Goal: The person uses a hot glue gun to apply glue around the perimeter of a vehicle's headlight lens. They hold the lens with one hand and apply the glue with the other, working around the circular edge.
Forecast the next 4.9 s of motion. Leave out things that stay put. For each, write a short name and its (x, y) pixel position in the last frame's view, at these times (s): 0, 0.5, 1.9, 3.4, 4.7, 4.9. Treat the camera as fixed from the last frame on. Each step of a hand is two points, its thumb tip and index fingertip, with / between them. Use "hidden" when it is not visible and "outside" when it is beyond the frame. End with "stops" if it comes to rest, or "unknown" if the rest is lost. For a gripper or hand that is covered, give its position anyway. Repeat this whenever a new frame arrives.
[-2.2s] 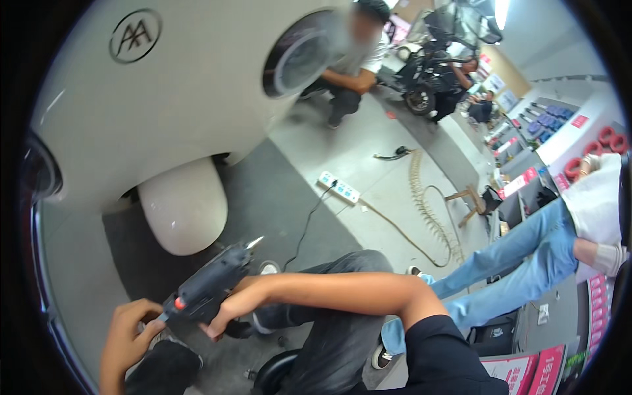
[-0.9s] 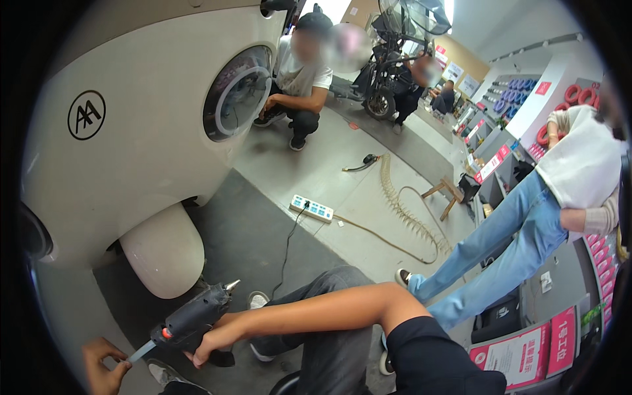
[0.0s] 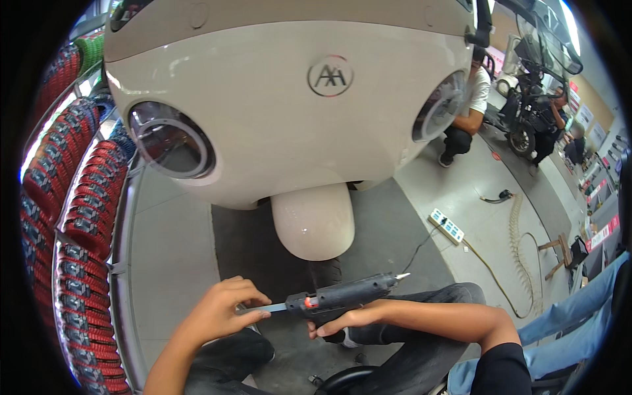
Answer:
dark grey hot glue gun with glue stick: (346, 295) (347, 297) (348, 282) (331, 275) stops
left hand: (268, 317)/(265, 304) (270, 318)/(267, 307) (233, 309)/(231, 297) (218, 287)/(221, 273) (215, 290)/(229, 275) (219, 293)/(233, 276)
right hand: (317, 334)/(313, 329) (319, 334)/(313, 329) (323, 322)/(318, 321) (312, 315)/(309, 314) (308, 313)/(303, 314) (307, 312)/(303, 312)

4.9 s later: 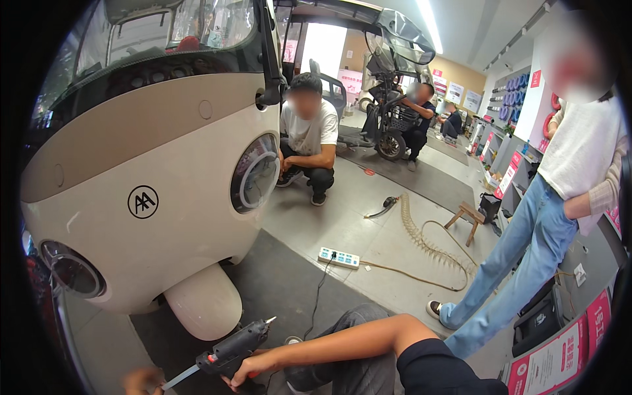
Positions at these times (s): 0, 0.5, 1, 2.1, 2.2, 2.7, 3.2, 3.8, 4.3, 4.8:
dark grey hot glue gun with glue stick: (235, 347) (249, 343) (243, 340) (241, 343) (242, 344) (246, 345) (253, 360) (248, 353) (245, 353) (243, 354)
left hand: (157, 389)/(159, 372) (168, 387)/(174, 372) (165, 390)/(175, 376) (170, 392)/(182, 378) (171, 394)/(183, 381) outside/(189, 390) outside outside/(197, 390) outside/(190, 385) outside/(188, 383)
right hand: (231, 383)/(229, 385) (249, 373)/(245, 373) (242, 373)/(238, 377) (244, 373)/(239, 376) (245, 373)/(241, 375) (248, 375)/(246, 377) (254, 387)/(257, 385) (247, 386)/(251, 385) (243, 389)/(239, 387) (241, 389)/(237, 389)

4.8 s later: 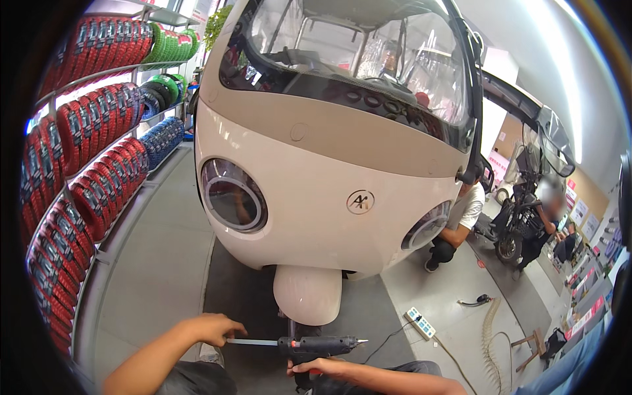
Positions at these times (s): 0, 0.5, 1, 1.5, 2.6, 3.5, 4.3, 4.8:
dark grey hot glue gun with glue stick: (319, 347) (317, 346) (312, 338) (311, 337) (330, 339) stops
left hand: (219, 340)/(244, 335) (222, 342)/(250, 333) (231, 332)/(246, 322) (241, 333)/(257, 326) (248, 330)/(267, 324) (244, 331)/(267, 323) (243, 325)/(268, 314) (245, 325)/(268, 315)
right hand: (294, 370)/(289, 367) (291, 367)/(288, 368) (289, 358)/(284, 359) (292, 357)/(288, 361) (309, 356)/(303, 357) stops

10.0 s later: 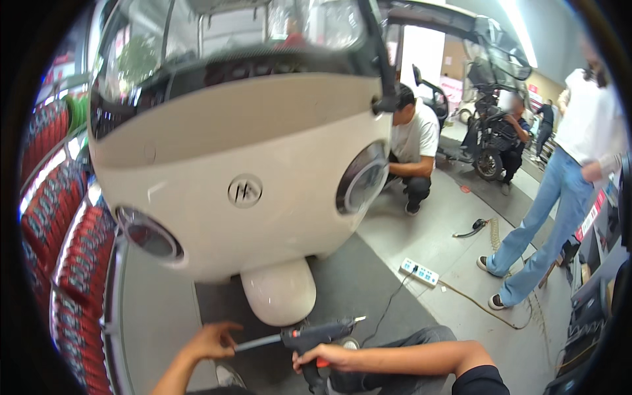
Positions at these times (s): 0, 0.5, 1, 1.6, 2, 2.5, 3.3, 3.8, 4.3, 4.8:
dark grey hot glue gun with glue stick: (318, 336) (320, 330) (323, 330) (329, 330) (330, 331) (329, 331) (326, 330) (324, 336) (329, 345) (332, 348)
left hand: (236, 351)/(242, 327) (242, 349)/(251, 328) (241, 347)/(252, 329) (241, 348)/(256, 329) (242, 348)/(256, 331) (239, 345)/(251, 331) (239, 364)/(250, 343) (262, 359)/(261, 369) (275, 360)/(259, 363) (275, 358)/(263, 354)
right hand: (300, 359)/(297, 360) (301, 355)/(296, 357) (303, 355)/(298, 357) (308, 356)/(304, 356) (309, 357)/(304, 356) (310, 357)/(304, 357) (311, 356)/(305, 354) (310, 366)/(302, 363) (306, 377)/(299, 373) (306, 377)/(299, 372)

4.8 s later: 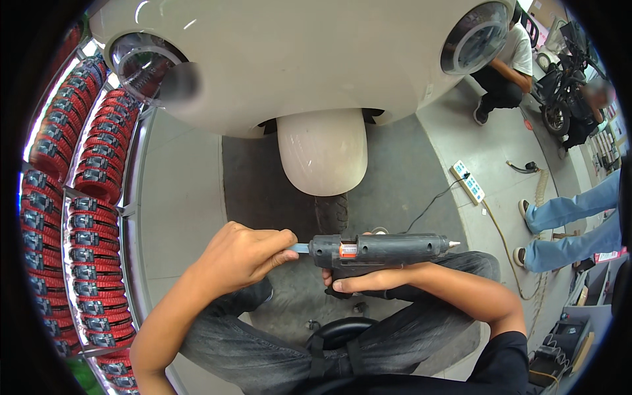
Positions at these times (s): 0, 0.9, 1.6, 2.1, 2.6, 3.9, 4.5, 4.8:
dark grey hot glue gun with glue stick: (377, 251) (376, 251) (373, 244) (371, 241) (367, 250) (339, 270) (332, 283) (334, 281)
left hand: (297, 255)/(280, 247) (300, 260)/(285, 269) (299, 262)/(282, 259) (254, 208)/(273, 194) (173, 156)/(234, 132) (229, 201)/(246, 174) (244, 211)/(264, 195) (289, 256)/(299, 227)
right hand: (334, 287)/(324, 276) (338, 291)/(329, 284) (338, 287)/(328, 279) (340, 290)/(328, 279) (343, 300)/(329, 290) (339, 300)/(333, 288) (342, 307)/(342, 295) (340, 305)/(340, 293)

